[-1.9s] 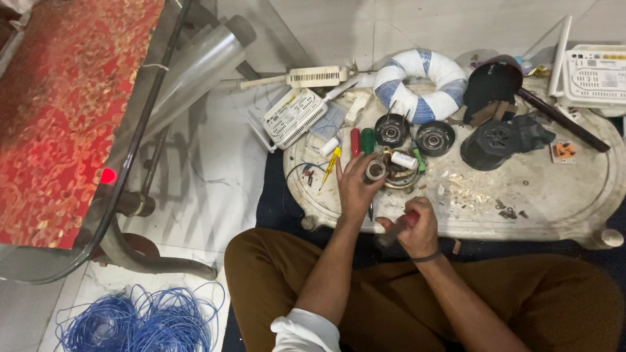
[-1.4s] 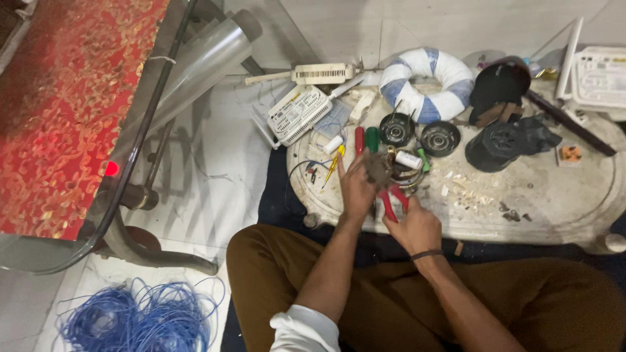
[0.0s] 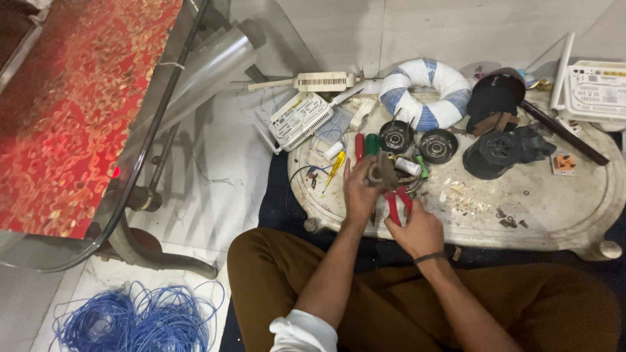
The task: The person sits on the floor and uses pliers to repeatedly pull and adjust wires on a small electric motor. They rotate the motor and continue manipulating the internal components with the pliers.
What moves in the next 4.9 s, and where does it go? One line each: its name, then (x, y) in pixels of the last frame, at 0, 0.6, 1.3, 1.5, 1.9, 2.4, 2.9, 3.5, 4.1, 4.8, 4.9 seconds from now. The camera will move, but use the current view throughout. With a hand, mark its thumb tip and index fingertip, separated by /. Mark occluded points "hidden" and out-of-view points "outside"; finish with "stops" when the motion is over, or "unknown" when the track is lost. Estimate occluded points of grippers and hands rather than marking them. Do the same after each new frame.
red-handled pliers: (393, 189) (436, 236) (394, 188) (403, 184) (424, 229) (432, 225) (412, 208) (417, 194) (396, 191) (391, 204) (426, 228)
right hand: (391, 219)/(408, 211) (403, 215)/(424, 210) (391, 218)/(410, 211) (396, 209)/(417, 204) (398, 211)/(422, 206) (399, 213)/(427, 211) (398, 211)/(422, 204) (403, 205)/(426, 203) (394, 212)/(415, 204) (392, 217)/(412, 203) (396, 218)/(425, 208)

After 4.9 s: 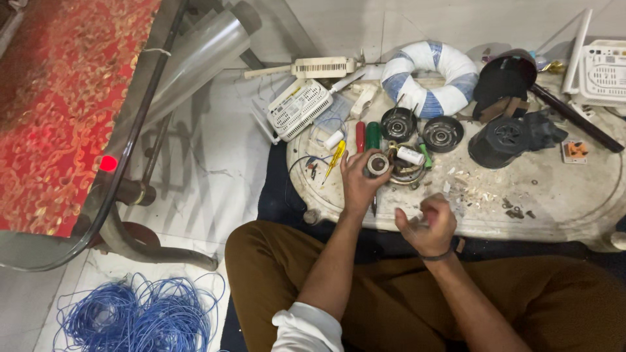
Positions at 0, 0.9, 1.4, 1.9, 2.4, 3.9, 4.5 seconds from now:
red-handled pliers: (424, 221) (401, 177) (393, 182) (390, 184) (394, 180) (426, 183) (415, 177)
left hand: (392, 171)/(379, 154) (390, 175)/(378, 154) (395, 178)/(381, 155) (394, 175)/(378, 156) (390, 176)/(377, 149) (387, 159)/(374, 152) (355, 147)/(391, 148)
right hand: (394, 210)/(424, 200) (396, 208)/(415, 195) (391, 207)/(411, 202) (392, 211)/(411, 201) (394, 207)/(413, 198) (406, 195)/(422, 191) (397, 196)/(411, 186)

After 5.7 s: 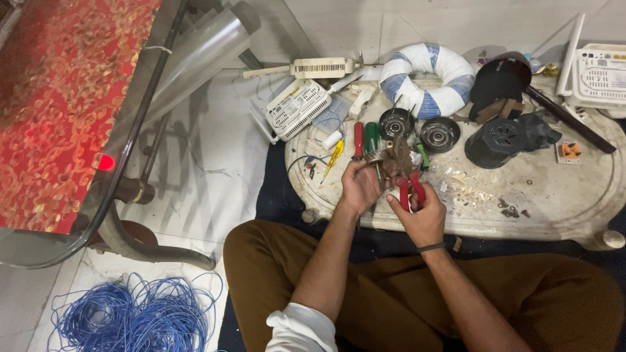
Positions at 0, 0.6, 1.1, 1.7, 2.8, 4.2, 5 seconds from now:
red-handled pliers: (407, 176) (404, 177) (405, 178) (405, 178) (409, 176) (430, 233) (410, 218)
metal motor rotor with shaft: (378, 158) (377, 164) (378, 166) (380, 169) (379, 164) (365, 170) (369, 173)
left hand: (363, 160)/(389, 153) (366, 166)/(392, 156) (367, 167)/(393, 157) (370, 174)/(397, 159) (368, 167)/(394, 150) (380, 173)/(370, 159) (383, 175)/(374, 160)
right hand: (390, 197)/(407, 191) (389, 199)/(408, 188) (389, 197)/(407, 190) (389, 199)/(407, 187) (392, 198)/(411, 187) (398, 216)/(421, 208) (397, 207)/(409, 198)

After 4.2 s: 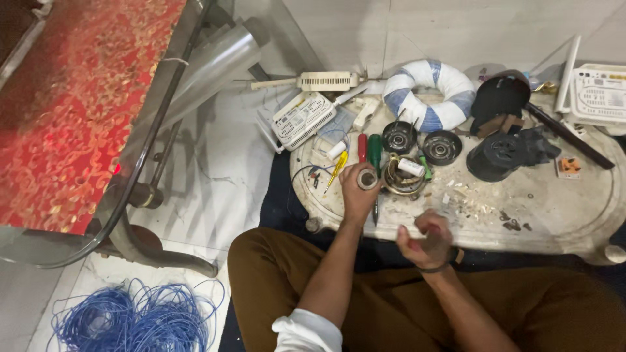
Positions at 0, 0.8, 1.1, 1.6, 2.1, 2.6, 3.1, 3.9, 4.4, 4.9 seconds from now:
red-handled pliers: (430, 241) (410, 225) (410, 211) (407, 189) (445, 178) (434, 180) (432, 180) (398, 199) (401, 193) (390, 193)
metal motor rotor with shaft: (367, 179) (370, 181) (368, 177) (376, 174) (388, 177) (391, 179) (381, 175) (371, 179) stops
left hand: (381, 181)/(371, 168) (384, 184)/(375, 169) (381, 178)/(374, 168) (389, 180)/(380, 164) (392, 181)/(401, 166) (382, 171)/(404, 171) (396, 180)/(395, 167) (381, 178)/(375, 167) (384, 182)/(374, 168) (384, 183)/(372, 166)
right hand: (399, 224)/(422, 216) (397, 215)/(410, 206) (397, 215)/(416, 208) (395, 214)/(411, 207) (418, 199)/(426, 202) (412, 201)/(416, 197) (408, 199)/(421, 196) (392, 220)/(409, 209) (396, 216)/(414, 209) (393, 222)/(409, 210)

